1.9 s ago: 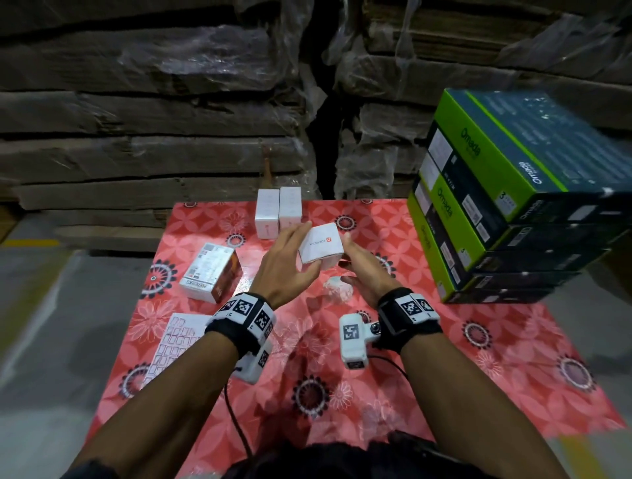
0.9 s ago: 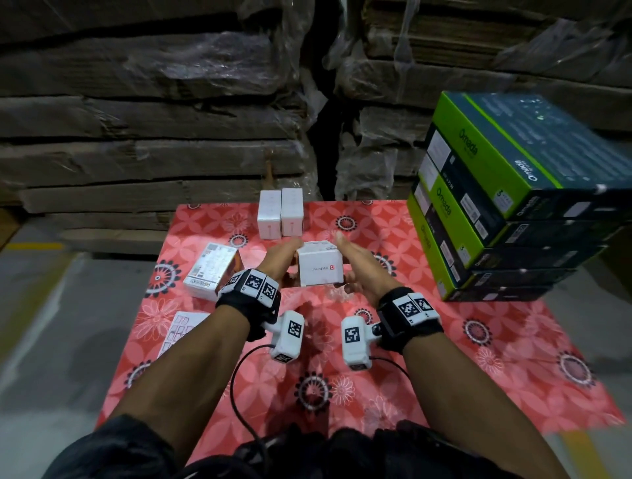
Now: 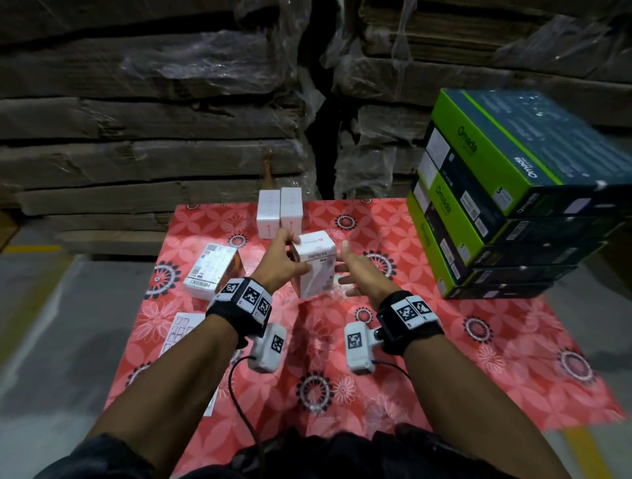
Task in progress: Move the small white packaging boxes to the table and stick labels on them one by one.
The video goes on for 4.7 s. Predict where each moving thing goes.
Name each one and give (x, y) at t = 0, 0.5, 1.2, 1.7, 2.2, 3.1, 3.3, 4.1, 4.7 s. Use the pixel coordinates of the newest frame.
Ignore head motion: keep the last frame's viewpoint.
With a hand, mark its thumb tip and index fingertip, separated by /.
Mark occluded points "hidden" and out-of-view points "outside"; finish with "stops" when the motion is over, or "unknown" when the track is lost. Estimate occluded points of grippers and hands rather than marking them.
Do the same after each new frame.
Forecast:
small white box with charger picture: (315, 264) (320, 270) (311, 273) stops
sheet of red-bordered labels: (183, 336) (183, 336) (183, 336) (183, 336) (183, 336) (166, 367) (167, 366) (182, 362) (195, 360)
left hand: (307, 267)/(297, 246) (317, 277)/(312, 251) (315, 283)/(303, 253) (309, 276)/(295, 251) (265, 296)/(259, 292) (186, 343)/(183, 317) (188, 347)/(184, 325) (187, 346)/(184, 327) (217, 288)/(212, 294)
right hand: (343, 240)/(326, 256) (336, 276)/(329, 276) (322, 272)/(318, 280) (320, 269)/(318, 281) (293, 317)/(294, 327) (207, 332)/(210, 326) (195, 333)/(203, 330) (198, 324)/(198, 330) (247, 267)/(243, 267)

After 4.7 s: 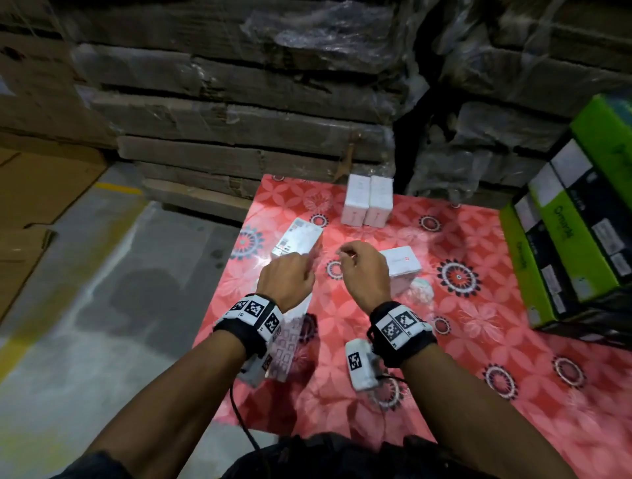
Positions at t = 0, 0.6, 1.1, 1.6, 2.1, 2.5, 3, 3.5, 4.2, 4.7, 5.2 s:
small white box with charger picture: (400, 267) (396, 274) (398, 270) (401, 272) (383, 269) (399, 284) (397, 281) stops
sheet of red-bordered labels: (287, 331) (277, 311) stops
left hand: (311, 265)/(304, 270) (398, 279)/(397, 244) (400, 275)/(398, 264) (403, 281)/(399, 277) (370, 259)/(356, 255) (378, 294)/(364, 277) (396, 309)/(396, 278) (415, 308)/(407, 288) (411, 305)/(401, 302) (408, 307)/(409, 297) (407, 307)/(411, 299)
right hand: (344, 252)/(339, 251) (430, 270)/(431, 256) (425, 269)/(429, 260) (421, 282)/(426, 284) (439, 282)/(433, 279) (430, 283)/(426, 280) (426, 263)/(423, 265) (441, 311)/(435, 305) (425, 313)/(423, 304) stops

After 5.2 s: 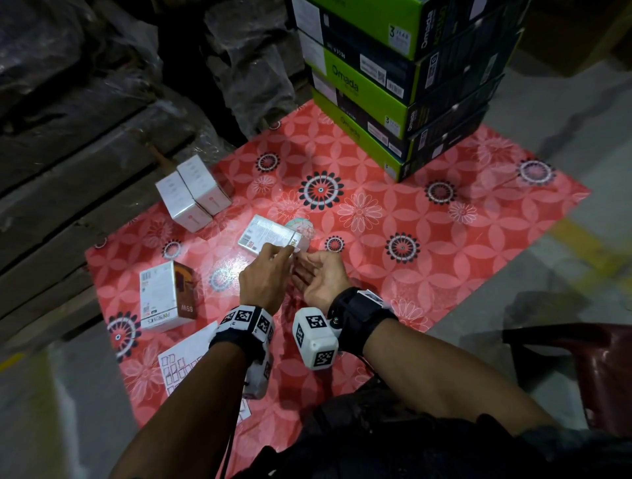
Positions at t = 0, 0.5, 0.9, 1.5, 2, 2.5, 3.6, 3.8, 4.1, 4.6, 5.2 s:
left hand: (290, 261)/(289, 251) (288, 263)/(290, 250) (290, 259)/(289, 251) (290, 255)/(285, 253) (292, 258)/(281, 257) (293, 260)/(283, 261) (291, 258)/(283, 258) (292, 257)/(283, 258) (291, 258)/(283, 257) (274, 261)/(265, 248) (272, 259)/(256, 249)
right hand: (303, 260)/(294, 252) (300, 256)/(291, 254) (297, 256)/(291, 254) (298, 262)/(294, 256) (299, 261)/(297, 259) (299, 261)/(296, 259) (298, 247)/(305, 239) (293, 250)/(304, 234) (295, 250)/(303, 235) (289, 244)/(303, 247) (284, 256)/(293, 250)

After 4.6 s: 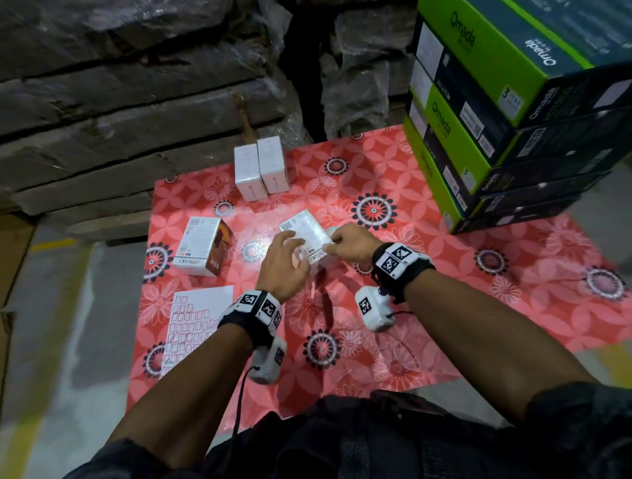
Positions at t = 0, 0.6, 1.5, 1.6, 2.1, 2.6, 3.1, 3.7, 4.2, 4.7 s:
small white box with charger picture: (308, 238) (306, 238) (302, 215) (302, 209) (305, 227) (301, 231) stops
sheet of red-bordered labels: (196, 327) (196, 327) (196, 327) (196, 327) (196, 327) (196, 327) (207, 331) (210, 340) (212, 341) (219, 334)
left hand: (305, 257)/(301, 241) (304, 254)/(294, 239) (291, 203)/(276, 199) (288, 203)/(277, 197) (300, 253)/(296, 240) (269, 268)/(270, 257) (176, 323)/(178, 312) (175, 319)/(172, 289) (170, 323)/(176, 294) (177, 322)/(178, 297)
right hand: (324, 247)/(336, 256) (315, 256)/(325, 254) (308, 196)/(311, 201) (307, 194)/(314, 196) (321, 244)/(316, 225) (300, 242)/(295, 231) (215, 292)/(215, 290) (185, 293)/(192, 293) (190, 294)/(189, 293) (189, 293)/(188, 299)

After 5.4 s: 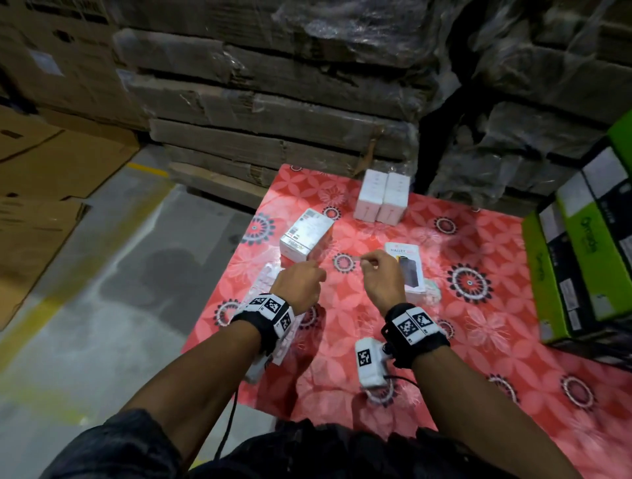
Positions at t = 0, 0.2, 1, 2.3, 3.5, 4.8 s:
left hand: (313, 281)/(322, 276) (356, 284)/(368, 270) (400, 297)/(395, 281) (393, 302)/(414, 292) (396, 304)/(415, 290) (398, 310)/(413, 294)
right hand: (365, 261)/(359, 260) (410, 266)/(408, 265) (432, 305)/(424, 289) (424, 324)/(423, 299) (422, 305)/(426, 302) (424, 307)/(427, 304)

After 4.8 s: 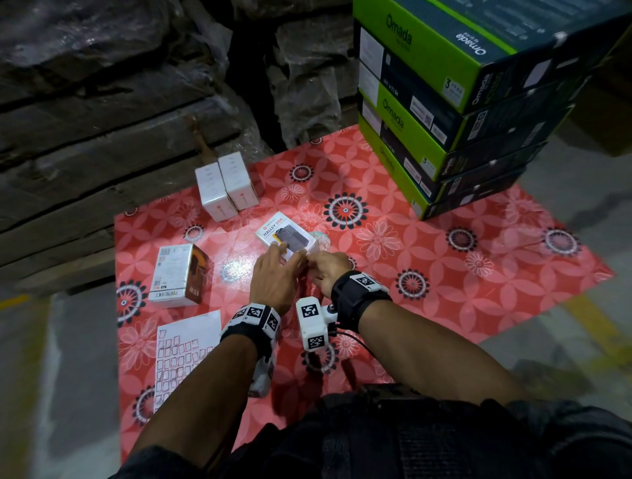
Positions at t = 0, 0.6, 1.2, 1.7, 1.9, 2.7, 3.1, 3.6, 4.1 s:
left hand: (299, 280)/(301, 257) (301, 259)/(292, 247) (295, 261)/(286, 242) (298, 258)/(286, 243) (298, 259)/(286, 246) (294, 262)/(286, 247) (297, 260)/(286, 245) (297, 260)/(287, 245) (292, 265)/(287, 248)
right hand: (311, 264)/(309, 263) (314, 253)/(316, 253) (304, 252)/(308, 244) (311, 250)/(314, 253) (312, 258)/(312, 257) (304, 263)/(307, 259) (303, 260)/(311, 258) (308, 251)/(319, 232) (303, 255)/(314, 233)

